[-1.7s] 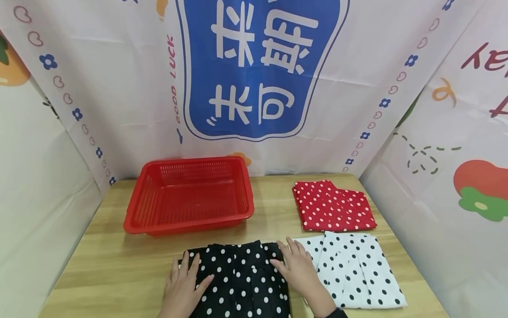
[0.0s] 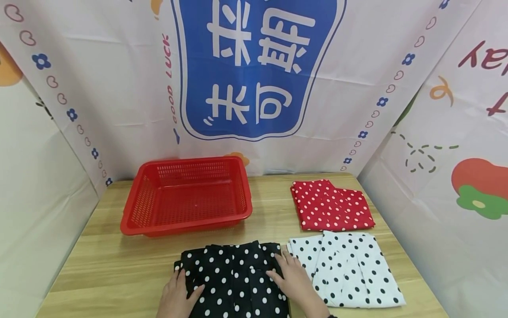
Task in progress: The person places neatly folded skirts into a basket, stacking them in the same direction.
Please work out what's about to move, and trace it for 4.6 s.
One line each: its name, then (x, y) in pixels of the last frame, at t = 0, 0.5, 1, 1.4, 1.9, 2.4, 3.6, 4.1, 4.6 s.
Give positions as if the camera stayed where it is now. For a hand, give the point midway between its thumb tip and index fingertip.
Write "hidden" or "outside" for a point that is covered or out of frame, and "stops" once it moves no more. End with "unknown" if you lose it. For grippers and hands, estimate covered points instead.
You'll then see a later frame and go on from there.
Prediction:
black skirt with white polka dots: (232, 282) (232, 282) (232, 282) (232, 282) (233, 278) (238, 273) (228, 247) (216, 234) (208, 224)
left hand: (187, 279) (182, 284) (184, 285) (185, 287) (184, 280) (187, 273) (173, 236) (164, 227) (158, 216)
right hand: (264, 263) (264, 266) (265, 265) (266, 269) (267, 268) (275, 261) (268, 225) (257, 212) (247, 198)

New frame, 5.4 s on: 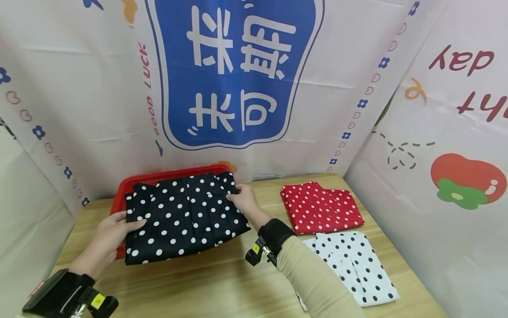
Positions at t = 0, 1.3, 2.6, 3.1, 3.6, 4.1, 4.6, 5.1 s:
black skirt with white polka dots: (186, 216) (183, 201) (185, 208) (185, 212) (186, 211) (182, 212) stops
left hand: (131, 215) (131, 200) (138, 210) (136, 211) (141, 212) (139, 211) (126, 219) (122, 227)
right hand: (222, 192) (215, 186) (215, 194) (217, 192) (220, 192) (224, 191) (216, 195) (213, 199)

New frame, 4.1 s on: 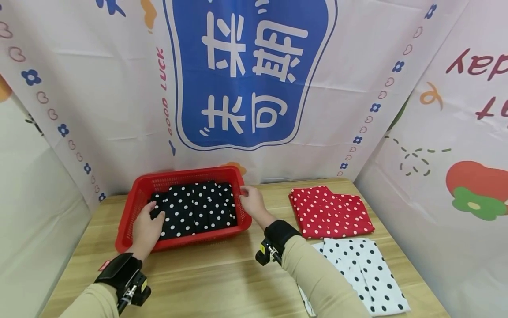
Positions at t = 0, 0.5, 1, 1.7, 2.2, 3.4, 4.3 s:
left hand: (151, 208) (139, 215) (136, 222) (133, 238) (139, 258) (144, 274) (150, 282)
right hand: (233, 191) (226, 195) (223, 199) (231, 208) (232, 216) (233, 244) (248, 251)

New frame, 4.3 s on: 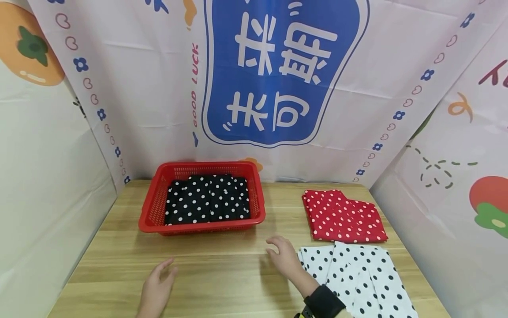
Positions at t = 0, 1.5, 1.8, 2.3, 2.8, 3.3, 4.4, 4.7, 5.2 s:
white skirt with black polka dots: (358, 281) (358, 281) (358, 281) (357, 280) (351, 282) (348, 282) (330, 284) (322, 284) (308, 283)
right hand: (260, 244) (316, 258) (321, 262) (319, 265) (312, 266) (326, 264) (310, 267) (304, 267) (291, 267)

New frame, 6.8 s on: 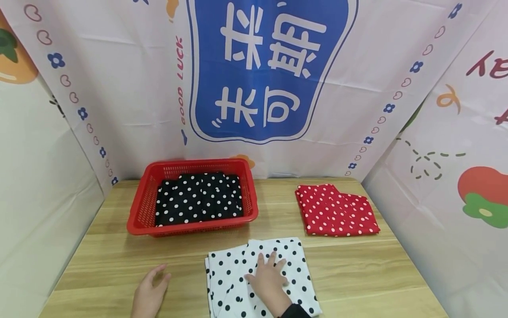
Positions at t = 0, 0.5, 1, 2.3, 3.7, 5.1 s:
white skirt with black polka dots: (260, 280) (248, 280) (242, 280) (236, 282) (240, 277) (218, 240)
left hand: (162, 267) (162, 268) (162, 269) (180, 284) (173, 275) (150, 238)
right hand: (246, 264) (234, 267) (228, 265) (272, 263) (284, 259) (260, 214)

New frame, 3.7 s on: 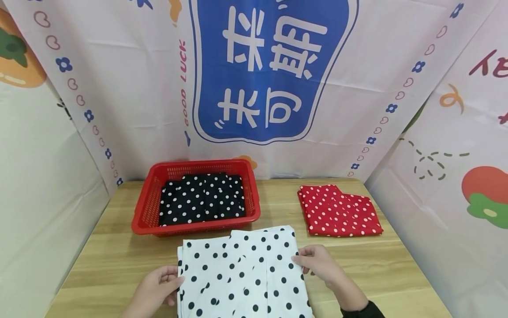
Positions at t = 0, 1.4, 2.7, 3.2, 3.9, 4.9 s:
white skirt with black polka dots: (242, 276) (221, 239) (204, 191) (201, 186) (202, 193) (205, 196)
left hand: (176, 274) (154, 237) (143, 189) (142, 190) (151, 199) (157, 198)
right hand: (286, 259) (262, 214) (243, 176) (240, 175) (236, 185) (233, 188)

